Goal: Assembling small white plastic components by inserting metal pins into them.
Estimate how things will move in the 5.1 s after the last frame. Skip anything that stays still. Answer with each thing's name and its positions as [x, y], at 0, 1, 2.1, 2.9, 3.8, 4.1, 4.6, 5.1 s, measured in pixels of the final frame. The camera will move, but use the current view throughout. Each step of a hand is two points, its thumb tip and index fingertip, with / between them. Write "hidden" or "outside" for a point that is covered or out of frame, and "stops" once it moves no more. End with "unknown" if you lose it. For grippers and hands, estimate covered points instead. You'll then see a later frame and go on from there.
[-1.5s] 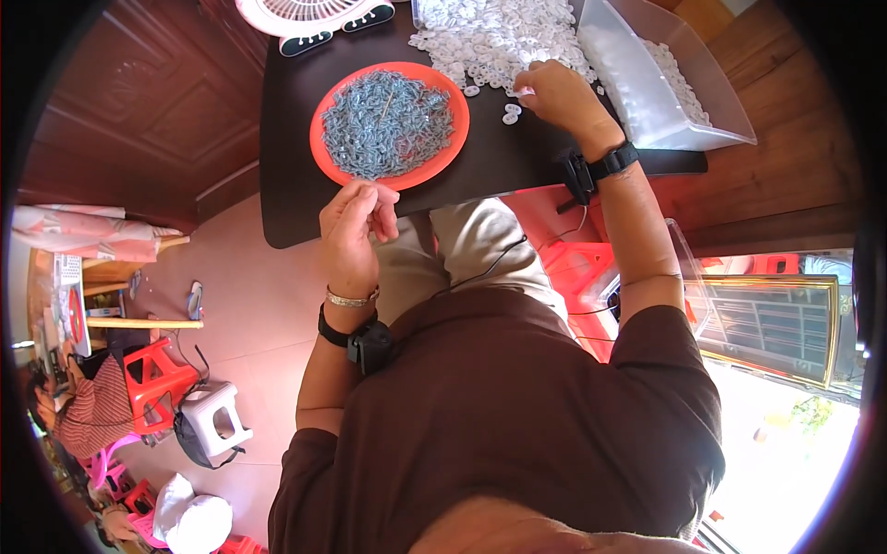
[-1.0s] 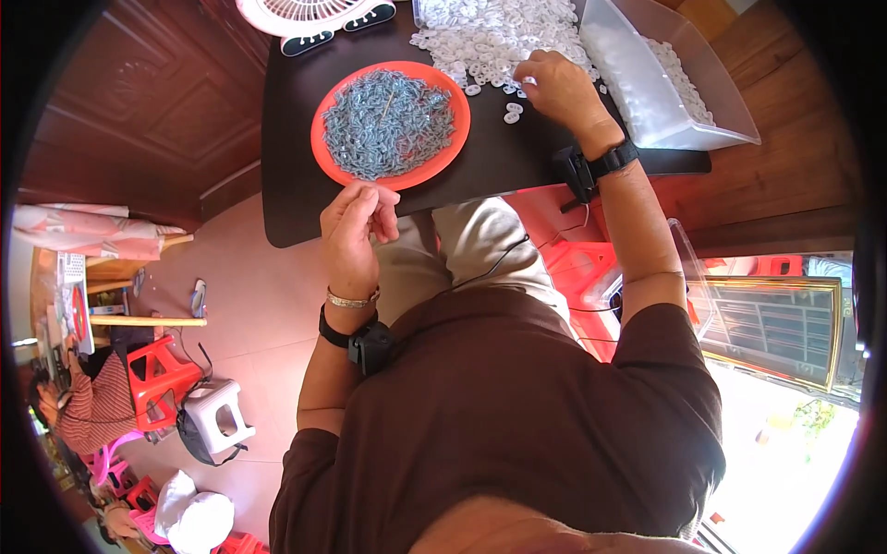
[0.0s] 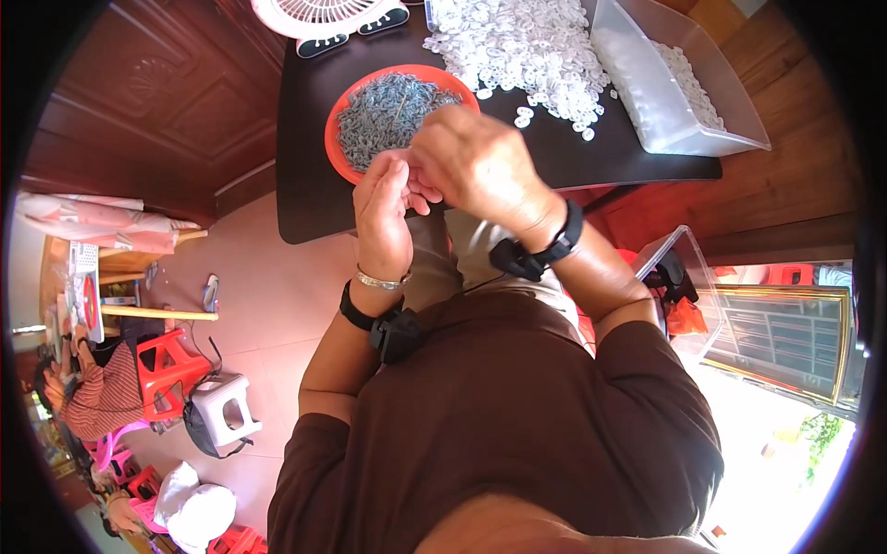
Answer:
small white plastic piece: hidden [385, 192] [349, 28] [394, 62] [410, 71] stops
left hand: [393, 162]/[419, 163] [375, 185]/[389, 194] [336, 30]/[346, 41] [387, 58]/[391, 72] [407, 68]/[405, 82] stops
right hand: [432, 152]/[438, 147] [398, 201]/[389, 181] [422, 89]/[423, 79] [419, 72]/[419, 73] [423, 63]/[422, 70] [422, 65]/[422, 73] [422, 66]/[423, 73] [420, 70]/[424, 80]

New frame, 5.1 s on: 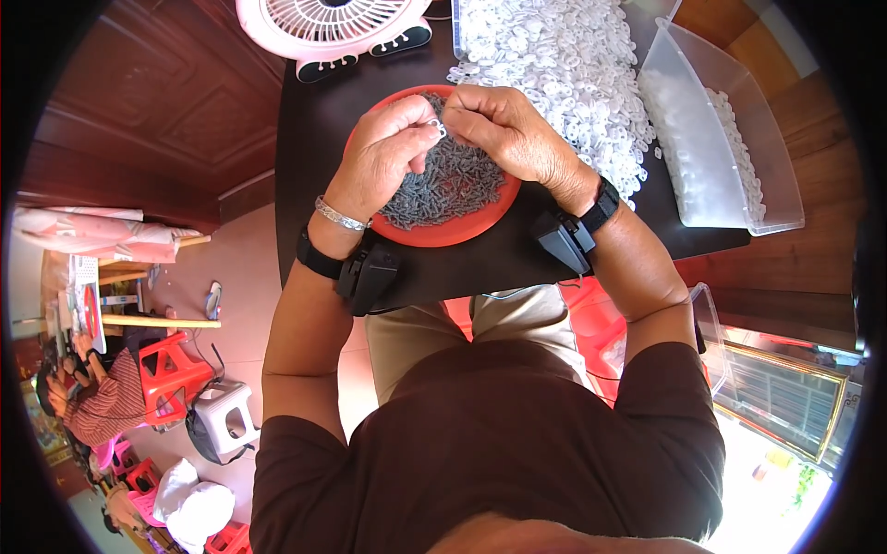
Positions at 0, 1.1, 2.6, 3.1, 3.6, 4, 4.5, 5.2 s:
small white plastic piece: [438, 129] [435, 127] [388, 94] [415, 106] [424, 111] [428, 111] [424, 114] [432, 118]
small metal pin: [442, 119] [436, 120] [394, 86] [418, 99] [422, 101] [424, 103] [428, 106] [435, 111]
white oval two-hole plastic piece: hidden hidden [553, 83] [505, 68] [440, 114] [438, 117] [446, 109] [445, 105]
left hand: [434, 127]/[430, 141] [430, 129]/[422, 142] [383, 95]/[388, 109] [408, 105]/[414, 121] [421, 107]/[429, 123] [422, 110]/[432, 123] [417, 111]/[424, 125] [426, 117]/[424, 134]
right hand: [449, 121]/[452, 132] [447, 122]/[442, 123] [556, 80]/[558, 74] [510, 71]/[512, 69] [452, 110]/[445, 114] [452, 125]/[446, 117] [451, 109]/[446, 105] [456, 98]/[448, 94]

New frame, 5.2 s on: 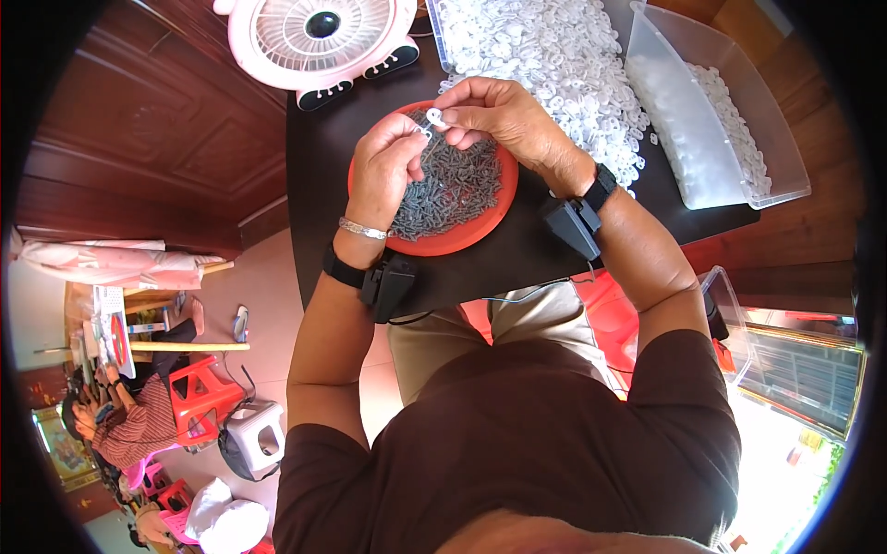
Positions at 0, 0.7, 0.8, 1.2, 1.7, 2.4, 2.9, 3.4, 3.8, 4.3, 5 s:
left hand: [420, 133]/[420, 149] [423, 133]/[423, 146] [423, 133]/[424, 147] [424, 135]/[424, 149] [425, 134]/[426, 148] [421, 132]/[430, 143] [420, 126]/[435, 135] [415, 126]/[431, 141] [424, 125]/[437, 144] [401, 119]/[416, 133] [411, 122]/[423, 138]
right hand: [446, 112]/[438, 109] [445, 114]/[439, 109] [445, 112]/[440, 107] [445, 116]/[439, 111] [446, 118]/[438, 113] [434, 147]/[428, 124] [427, 158]/[423, 126] [431, 150]/[426, 126] [434, 146]/[432, 129] [659, 11]/outside [535, 103]/[537, 96]

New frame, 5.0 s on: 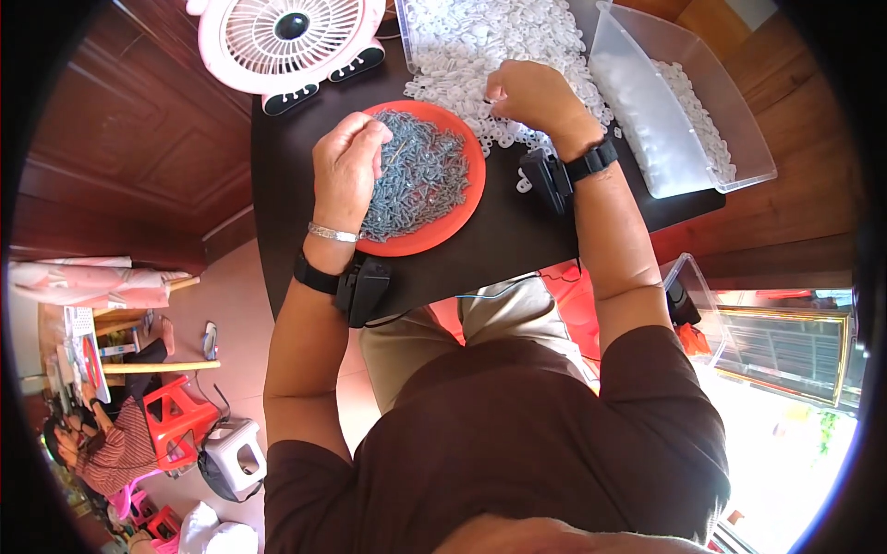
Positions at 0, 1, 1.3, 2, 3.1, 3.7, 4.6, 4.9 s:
small white plastic piece: hidden hidden hidden [404, 136] [395, 132] [370, 128] [371, 129] [383, 131]
small metal pin: hidden hidden hidden hidden hidden hidden [398, 148] [398, 126]
left hand: [378, 123]/[389, 139] [381, 122]/[393, 140] [389, 130]/[396, 145] [403, 139]/[402, 153] [398, 135]/[402, 151] [364, 131]/[369, 146] [365, 129]/[369, 147] [379, 129]/[383, 147]
right hand: [499, 103]/[500, 96] [510, 106]/[510, 106] [468, 98]/[469, 96] [415, 139]/[405, 132] [408, 136]/[406, 130] [411, 203]/[405, 190] [411, 151]/[404, 147] [414, 126]/[400, 123]

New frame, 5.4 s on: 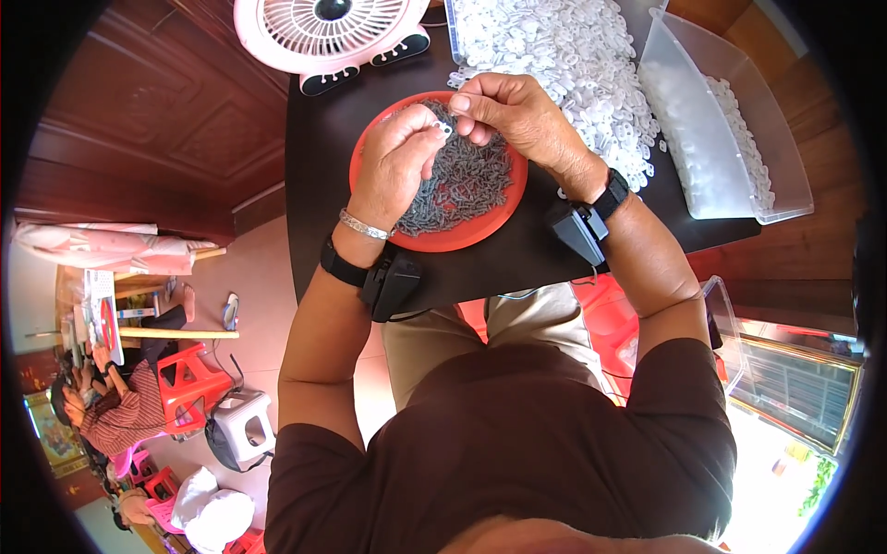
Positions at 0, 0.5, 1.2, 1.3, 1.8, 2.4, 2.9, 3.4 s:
small white plastic piece: [443, 130] [448, 134] [427, 120] [425, 118] [436, 123] [437, 126] [462, 146] [425, 125]
white oval two-hole plastic piece: hidden hidden hidden hidden hidden [501, 82] [469, 139] [438, 130]
left hand: [441, 131]/[436, 148] [440, 136]/[439, 151] [424, 123]/[427, 138] [421, 121]/[424, 136] [428, 123]/[430, 141] [429, 125]/[434, 143] [455, 150]/[451, 153] [416, 122]/[427, 135]
right hand: [457, 99]/[454, 113] [449, 114]/[448, 129] [502, 63]/[506, 64] [521, 54]/[521, 47] [514, 74]/[509, 70] [505, 81]/[495, 72] [473, 139]/[449, 114] [461, 127]/[450, 118]

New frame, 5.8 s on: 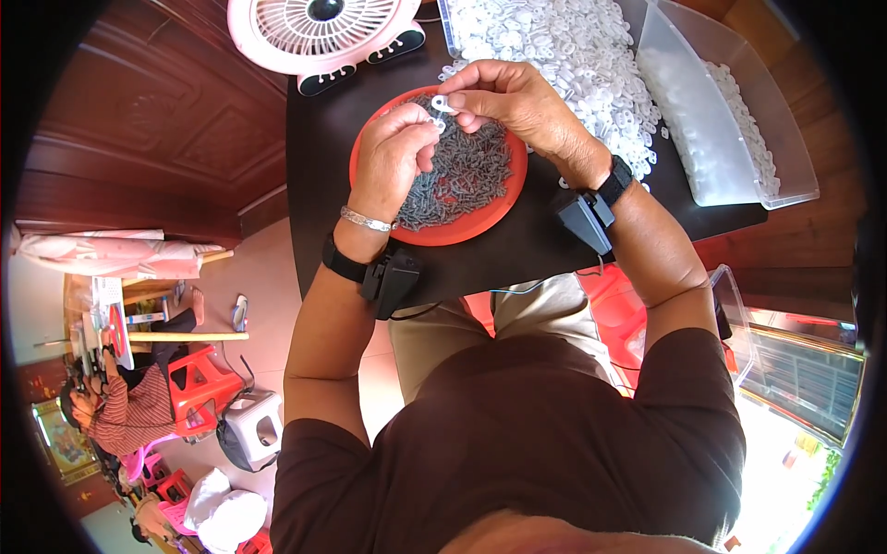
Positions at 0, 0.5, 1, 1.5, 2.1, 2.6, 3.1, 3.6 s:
white oval two-hole plastic piece: [442, 104] [446, 105] [443, 109] [439, 117] [437, 117] [442, 123] [448, 119] hidden
left hand: [431, 126]/[436, 140] [434, 129]/[435, 145] [436, 129]/[435, 144] [439, 130]/[438, 144] [428, 115]/[442, 127] [426, 116]/[440, 128] [430, 114]/[444, 132] [406, 105]/[419, 124]
right hand: [453, 100]/[441, 94] [456, 100]/[443, 96] [454, 105]/[442, 100] [454, 117]/[443, 111] [440, 142]/[431, 113] [441, 140]/[437, 116] [442, 132]/[439, 117] outside

